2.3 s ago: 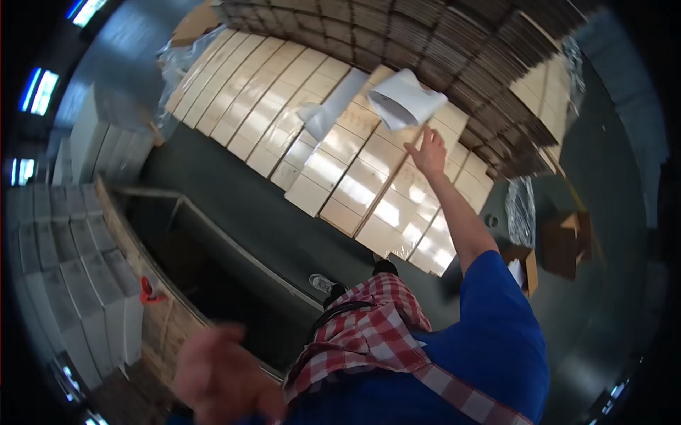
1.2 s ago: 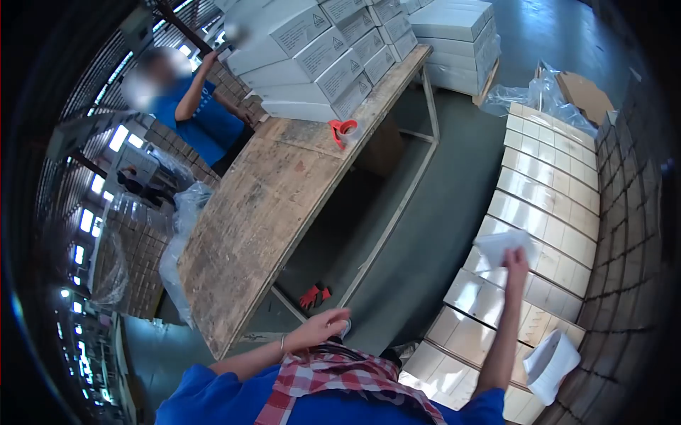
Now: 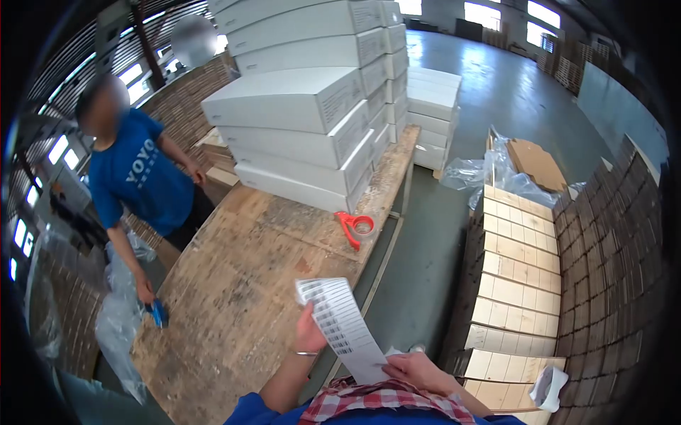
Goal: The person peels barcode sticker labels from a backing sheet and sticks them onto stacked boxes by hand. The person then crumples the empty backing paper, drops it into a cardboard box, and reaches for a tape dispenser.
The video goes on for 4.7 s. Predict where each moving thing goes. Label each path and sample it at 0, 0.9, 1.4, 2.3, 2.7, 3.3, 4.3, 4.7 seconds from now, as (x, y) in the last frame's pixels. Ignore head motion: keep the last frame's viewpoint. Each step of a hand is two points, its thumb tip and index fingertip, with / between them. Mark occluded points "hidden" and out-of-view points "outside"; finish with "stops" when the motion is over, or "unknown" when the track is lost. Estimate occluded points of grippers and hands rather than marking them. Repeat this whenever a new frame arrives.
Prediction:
long white label backing sheet: (343, 327) (493, 146) (458, 101) (454, 62) (440, 295) (356, 292) (490, 343) (486, 329)
left hand: (307, 300)/(334, 293) (451, 189)/(450, 186) (444, 138)/(445, 135) (437, 148)/(433, 153) (448, 294)/(443, 296) (406, 302)/(397, 306) (512, 350)/(508, 352) (474, 341)/(462, 342)
right hand: (386, 369)/(391, 366) (483, 195)/(470, 188) (461, 143)/(457, 141) (443, 122)/(436, 123) (418, 164)/(408, 175) (326, 288)/(318, 298) (432, 338)/(430, 344) (445, 314)/(442, 326)

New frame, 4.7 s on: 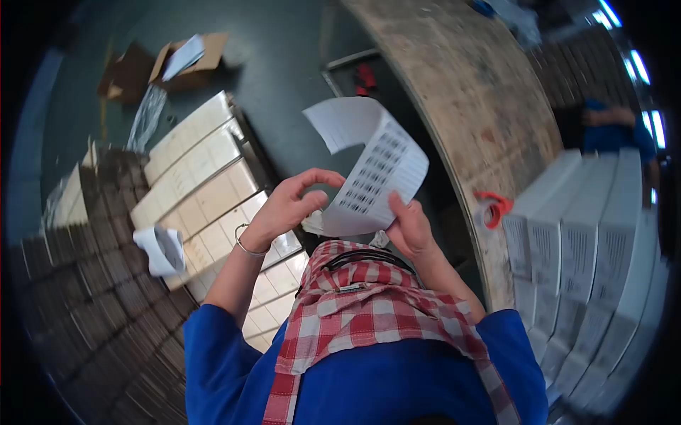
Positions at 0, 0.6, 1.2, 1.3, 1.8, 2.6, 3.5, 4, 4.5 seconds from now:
long white label backing sheet: (375, 170) (507, 361) (527, 379) (528, 382) (518, 403) (534, 400) (566, 424) hidden hidden
clear barcode sticker: hidden hidden (516, 386) (518, 388) (514, 405) (540, 420) hidden hidden hidden
left hand: (327, 190)/(335, 183) (519, 348)/(516, 345) (527, 380)/(519, 381) (528, 383)/(519, 384) (521, 400)/(518, 400) (553, 393)/(556, 392) unknown
right hand: (384, 197)/(368, 186) (517, 370)/(527, 359) (521, 392)/(528, 389) (521, 395)/(527, 391) (517, 410)/(520, 410) outside unknown

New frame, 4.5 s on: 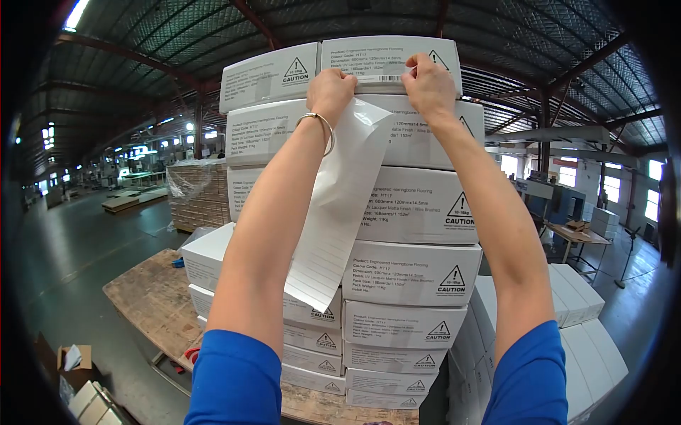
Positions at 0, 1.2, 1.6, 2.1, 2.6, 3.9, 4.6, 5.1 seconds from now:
long white label backing sheet: (343, 197) (313, 209) (357, 314) (345, 374) (346, 374) (372, 249) (365, 249) (327, 264)
clear barcode sticker: hidden hidden hidden hidden (385, 360) (408, 151) (405, 148) (413, 150)
left hand: (351, 79)/(346, 85) (334, 104)/(352, 82) (408, 224)/(435, 190) (372, 348)/(373, 348) (381, 331)/(387, 331) (377, 151)/(374, 152) (376, 151)/(367, 148) (356, 170)/(376, 148)
right hand: (404, 73)/(411, 65) (407, 73)/(414, 65) (392, 264)/(365, 258) (388, 354)/(389, 344) (406, 348)/(408, 343) (435, 149)/(440, 149) (434, 147)/(440, 149) (453, 169)/(454, 157)

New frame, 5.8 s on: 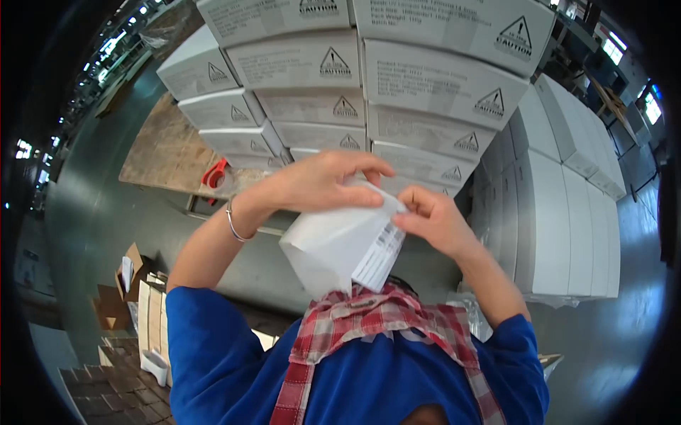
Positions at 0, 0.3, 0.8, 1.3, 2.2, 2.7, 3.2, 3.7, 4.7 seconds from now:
long white label backing sheet: (343, 244) (342, 241) (361, 234) (365, 167) (387, 35) (429, 23) (430, 27) (394, 53) (358, 228)
clear barcode sticker: hidden hidden (408, 219) (455, 101) outside outside outside outside outside
left hand: (376, 198)/(384, 179) (380, 215)/(380, 211) (389, 193)/(401, 190) (400, 114)/(391, 107) outside outside outside outside (409, 161)/(411, 175)
right hand: (394, 232)/(390, 219) (394, 220)/(392, 203) (426, 214)/(430, 207) (501, 110)/(504, 109) outside outside outside outside (416, 191)/(417, 173)

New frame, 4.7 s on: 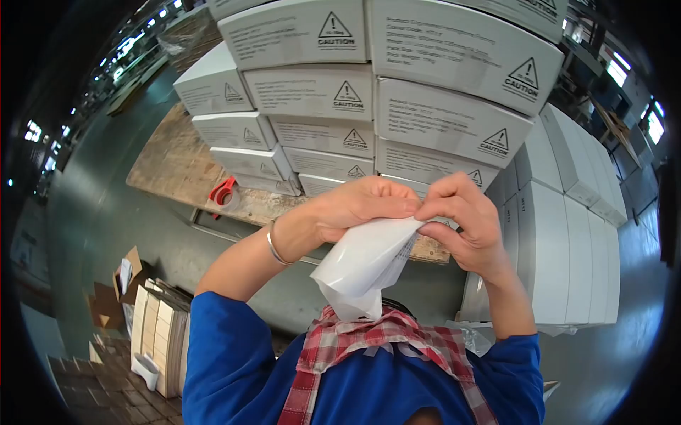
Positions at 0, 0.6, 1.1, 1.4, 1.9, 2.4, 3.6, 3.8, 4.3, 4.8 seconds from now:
long white label backing sheet: (364, 263) (386, 256) (386, 206) (411, 178) (406, 139) (407, 141) (359, 252) (347, 265) (364, 262) (395, 233)
clear barcode sticker: hidden (421, 235) (457, 134) (457, 109) (452, 75) (452, 75) (458, 75) stops
clear barcode sticker: hidden hidden hidden hidden hidden hidden (385, 249) (382, 261) (431, 207) (438, 182)
left hand: (415, 204)/(416, 216) (412, 199)/(419, 209) (411, 151)/(405, 140) (419, 105)/(408, 106) (421, 69)/(410, 72) (422, 68)/(408, 71) (386, 223)/(384, 226) (387, 230)/(391, 233) (377, 210)/(376, 202) (402, 187)/(395, 187)
right hand: (420, 231)/(421, 216) (438, 233)/(444, 227) (501, 144)/(503, 145) (497, 122)/(502, 124) (488, 83)/(495, 86) (488, 80)/(497, 82) (401, 234)/(403, 213) (400, 247)/(404, 232) (455, 212)/(458, 211) (469, 193)/(472, 195)

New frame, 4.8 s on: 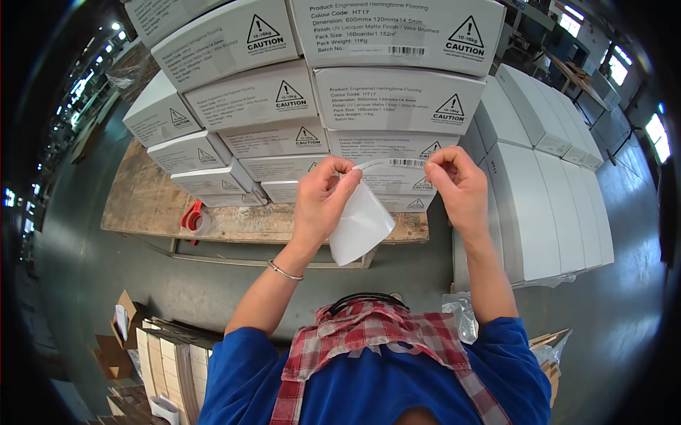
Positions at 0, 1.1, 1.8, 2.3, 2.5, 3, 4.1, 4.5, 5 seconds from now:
long white label backing sheet: (360, 223) (361, 172) (345, 254) (328, 286) (335, 286) (348, 262) (369, 201) (367, 206) (353, 257)
clear barcode sticker: (392, 163) (393, 121) stops
clear barcode sticker: hidden hidden hidden (372, 276) (373, 278) (395, 195) (387, 157) (389, 143) (392, 120)
left hand: (356, 175)/(350, 177) (364, 128)/(358, 130) (354, 202)/(355, 200) (365, 249)/(371, 250) (361, 252)/(369, 253) (358, 212)/(357, 208) (364, 160)/(357, 163) (366, 168)/(363, 165) (368, 196)/(372, 196)
right hand: (428, 167)/(432, 168) (432, 125)/(438, 127) (377, 228)/(371, 223) (381, 262)/(378, 248) (388, 264)/(391, 254) (424, 195)/(428, 194) (405, 162)/(411, 163) (411, 168)/(415, 168) (381, 222)/(375, 217)

